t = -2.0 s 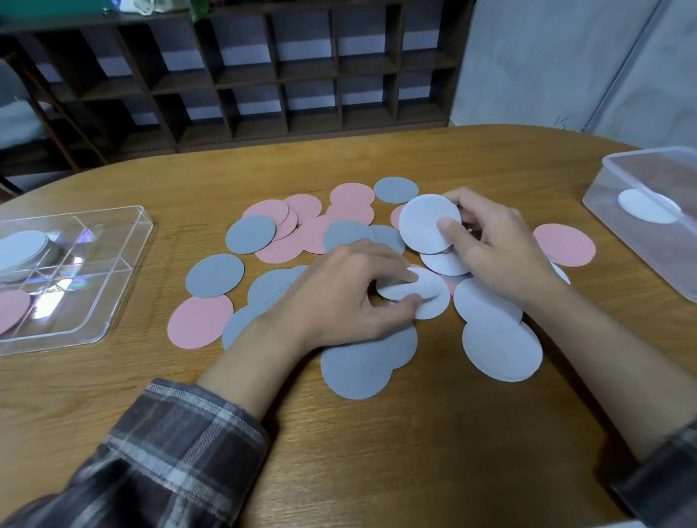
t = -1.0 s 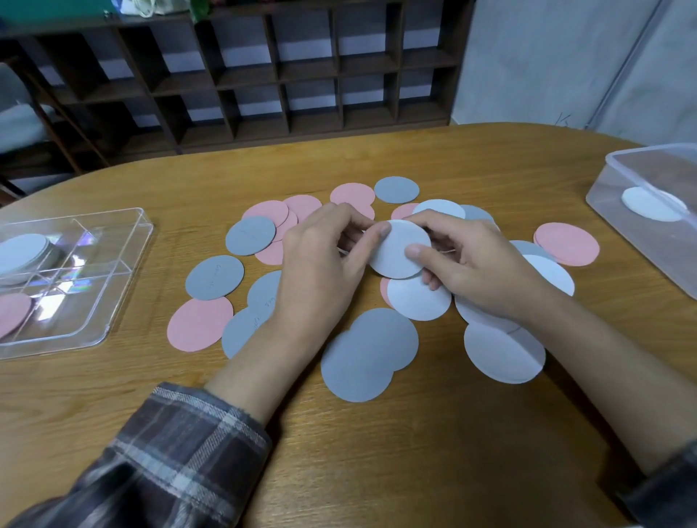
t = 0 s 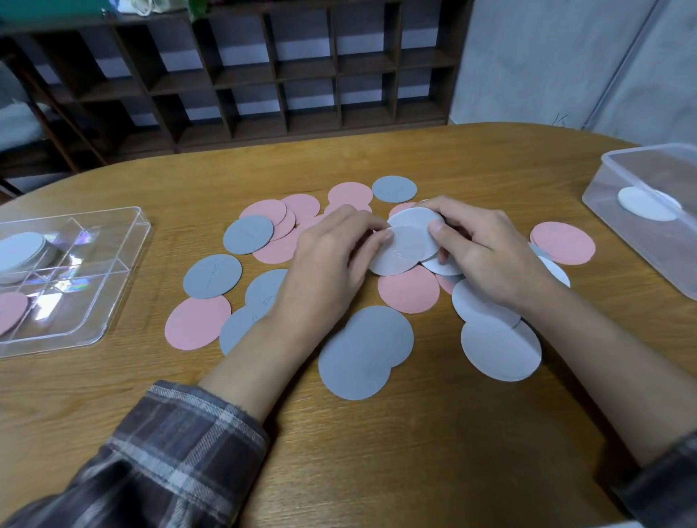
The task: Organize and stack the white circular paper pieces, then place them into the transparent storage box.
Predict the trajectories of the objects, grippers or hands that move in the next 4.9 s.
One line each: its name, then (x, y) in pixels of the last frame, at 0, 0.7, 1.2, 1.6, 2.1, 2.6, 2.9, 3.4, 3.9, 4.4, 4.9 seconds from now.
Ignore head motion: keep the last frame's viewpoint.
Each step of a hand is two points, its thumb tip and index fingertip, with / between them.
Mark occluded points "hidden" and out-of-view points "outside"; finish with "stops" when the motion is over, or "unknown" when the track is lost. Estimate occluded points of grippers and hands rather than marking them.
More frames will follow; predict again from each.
stack of white paper circles: (419, 231) (433, 218) (450, 208) (425, 225) (419, 225) (423, 230) (505, 200) (508, 204) (490, 212) (477, 217) (499, 212)
white paper circle: (443, 265) (443, 265) (428, 261) (412, 273) (403, 243) hidden hidden hidden hidden hidden hidden
white paper circle: (433, 213) (433, 213) (433, 213) (433, 213) (433, 213) (433, 213) (433, 213) (440, 213) (478, 238) (473, 233) hidden
white paper circle: hidden hidden (462, 247) (462, 247) (462, 247) (462, 247) (462, 247) (462, 247) (462, 247) (452, 242) (443, 238)
left hand: (380, 230)/(380, 231) (404, 243)/(397, 232) (426, 280)/(414, 265) (425, 285)/(406, 263) (376, 237)/(383, 211) (395, 240)/(388, 223) (433, 260)/(436, 242) (465, 251)/(452, 247) (457, 229)/(450, 238) (447, 216)/(436, 221) (458, 249)/(438, 219)
right hand: (435, 222)/(408, 217) (449, 212)/(431, 205) (465, 203)/(448, 194) (443, 220)/(423, 212) (436, 222)/(402, 212) (439, 227)/(419, 216) (521, 196)/(505, 185) (525, 203)/(511, 188) (508, 211)/(490, 176) (503, 213)/(471, 194) (511, 212)/(494, 182)

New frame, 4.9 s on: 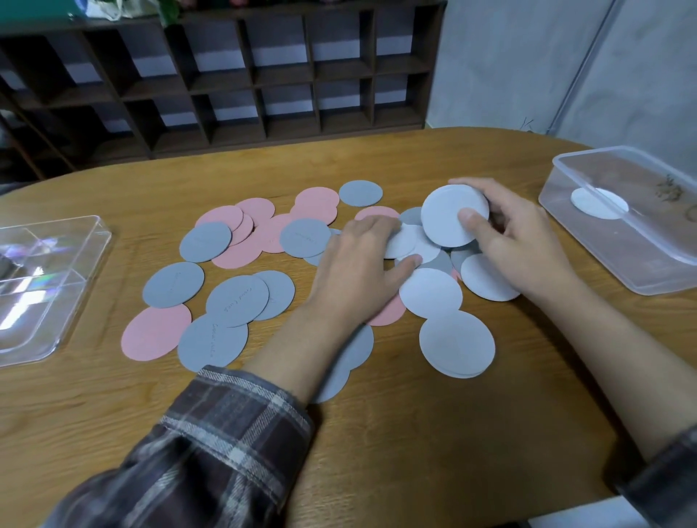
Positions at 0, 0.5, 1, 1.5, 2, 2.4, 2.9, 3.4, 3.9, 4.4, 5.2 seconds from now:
stack of white paper circles: (454, 214) (455, 211) (451, 214) (427, 232) (454, 211) (447, 214) (440, 217) (429, 230) (443, 218) (438, 218) (433, 231)
white paper circle: (403, 241) (417, 244) (416, 233) hidden hidden hidden hidden hidden hidden hidden hidden
white paper circle: (425, 250) (425, 250) (425, 250) (425, 250) (419, 246) (423, 234) (427, 234) hidden hidden hidden hidden
white paper circle: (430, 293) (430, 293) (430, 293) (430, 293) (430, 293) (430, 293) (430, 293) (430, 293) (431, 298) (433, 253) hidden
left hand: (417, 251)/(399, 223) (403, 231)/(389, 248) (402, 218)/(398, 221) (407, 223)/(401, 226) (425, 252)/(407, 246) (410, 221)/(408, 229) (404, 223)/(405, 201) (421, 227)/(408, 214) (449, 307)/(434, 275) (420, 237)/(405, 238) (468, 348)/(470, 298)
right hand: (464, 214)/(448, 185) (472, 207)/(452, 183) (465, 212)/(444, 197) (439, 231)/(418, 200) (468, 209)/(454, 178) (463, 215)/(442, 185) (458, 213)/(430, 191) (442, 229)/(428, 199) (456, 216)/(443, 195) (456, 215)/(432, 190) (447, 227)/(428, 199)

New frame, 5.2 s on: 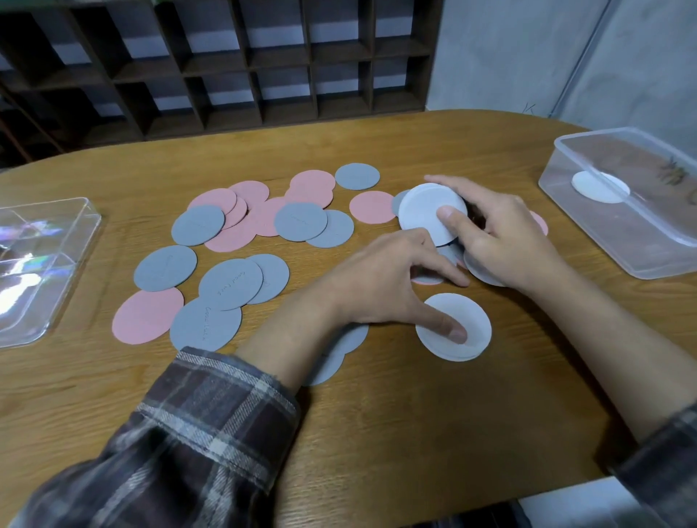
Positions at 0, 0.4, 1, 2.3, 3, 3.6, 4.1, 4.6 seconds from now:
stack of white paper circles: (431, 213) (432, 210) (435, 211) (436, 208) (442, 199) (425, 214) (430, 217) (489, 173)
white paper circle: (453, 326) (444, 304) (416, 231) hidden hidden hidden hidden hidden
white paper circle: hidden (449, 328) (449, 328) (444, 321) (431, 242) hidden hidden hidden
white paper circle: (486, 271) (486, 271) (486, 271) (486, 271) (486, 271) (486, 271) (486, 271) (509, 267)
left hand: (465, 332)/(468, 282) (455, 307)/(449, 278) (408, 212)/(400, 212) (457, 317)/(455, 289) (418, 229)/(405, 221) (406, 214)/(406, 207) (413, 214)/(407, 223) (487, 307)/(493, 262)
right hand: (446, 209)/(427, 180) (446, 208)/(427, 180) (455, 195)/(423, 180) (446, 211)/(432, 177) (452, 201)/(434, 181) (448, 197)/(428, 169) (439, 219)/(427, 204) (499, 172)/(495, 164)

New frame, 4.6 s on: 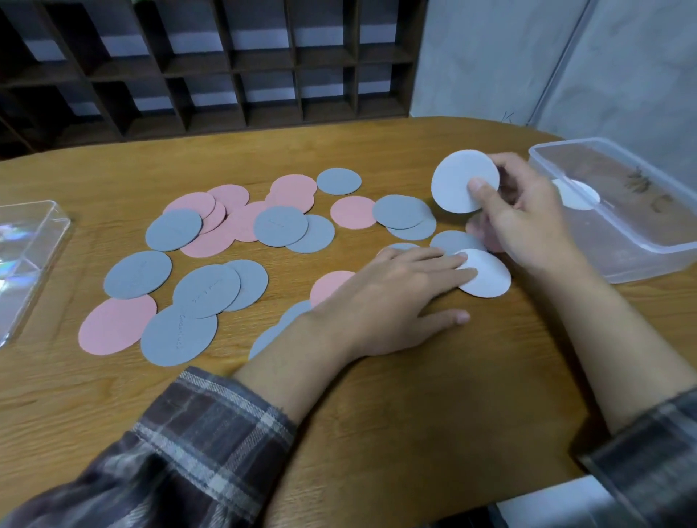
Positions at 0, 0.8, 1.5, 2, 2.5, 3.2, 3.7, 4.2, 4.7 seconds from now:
stack of white paper circles: (465, 181) (432, 198) (405, 217) (408, 220) (377, 244) outside outside outside outside
white paper circle: (481, 273) (419, 238) hidden hidden hidden hidden hidden hidden hidden
left hand: (463, 312)/(469, 268) (405, 239)/(399, 242) (386, 214)/(382, 183) (385, 218)/(387, 190) (360, 242)/(357, 228) outside outside outside outside
right hand: (474, 179)/(470, 171) (443, 201)/(430, 166) (431, 203)/(409, 179) (424, 220)/(409, 197) (403, 247)/(391, 223) outside outside outside outside

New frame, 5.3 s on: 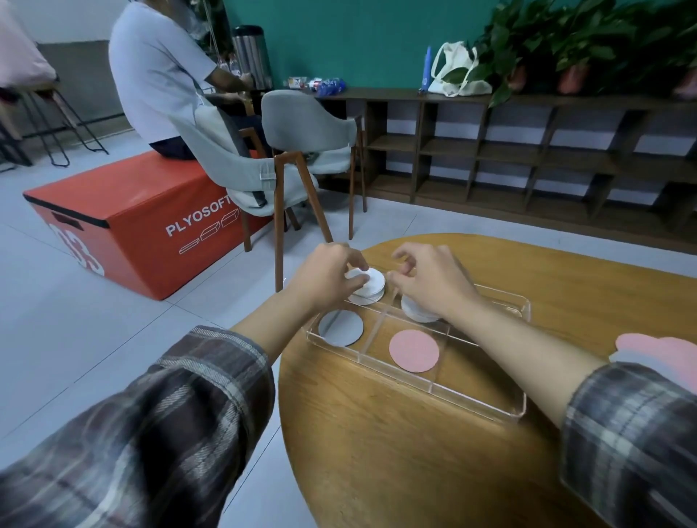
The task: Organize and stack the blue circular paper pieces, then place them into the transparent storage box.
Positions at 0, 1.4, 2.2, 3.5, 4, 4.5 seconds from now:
left hand: (367, 274)/(364, 268) outside outside outside outside outside
right hand: (389, 269)/(393, 255) outside outside outside outside outside

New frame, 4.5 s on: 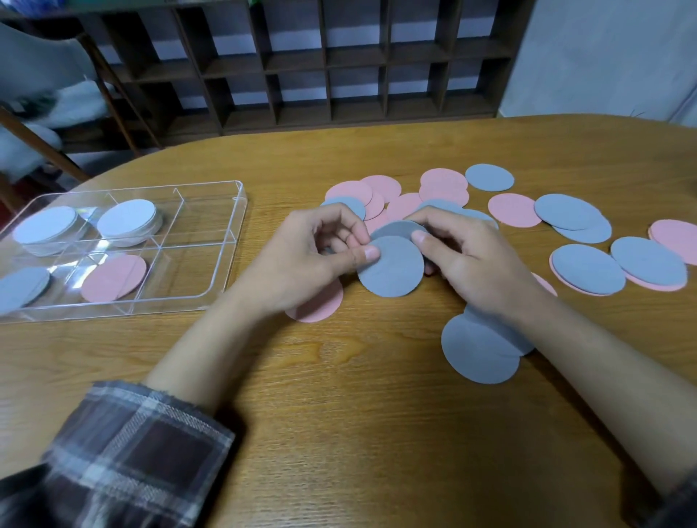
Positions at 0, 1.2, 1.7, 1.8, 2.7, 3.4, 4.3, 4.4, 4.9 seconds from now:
blue paper circle stack: (400, 236) (405, 239) (407, 241) (406, 242) (410, 235) (416, 231) (413, 244) (426, 237) (537, 224)
blue paper circle: hidden (340, 261) (373, 259) (380, 257) hidden hidden hidden hidden hidden
blue paper circle: (345, 207) (345, 207) (345, 207) (345, 207) (339, 232) (365, 238) hidden hidden hidden
left hand: (373, 256)/(363, 251) (350, 261)/(342, 225) (364, 242)/(370, 230) (370, 243)/(372, 233) (356, 249)/(341, 210) (347, 218)/(350, 229) (395, 246)/(387, 217) (416, 257)/(399, 211) (519, 345)/(495, 290)
right hand: (417, 233)/(398, 242) (418, 232)/(405, 228) (420, 229)/(396, 228) (420, 226)/(392, 225) (428, 227)/(410, 219) (432, 224)/(411, 207) (424, 238)/(412, 231) (439, 231)/(427, 224) (551, 218)/(538, 208)

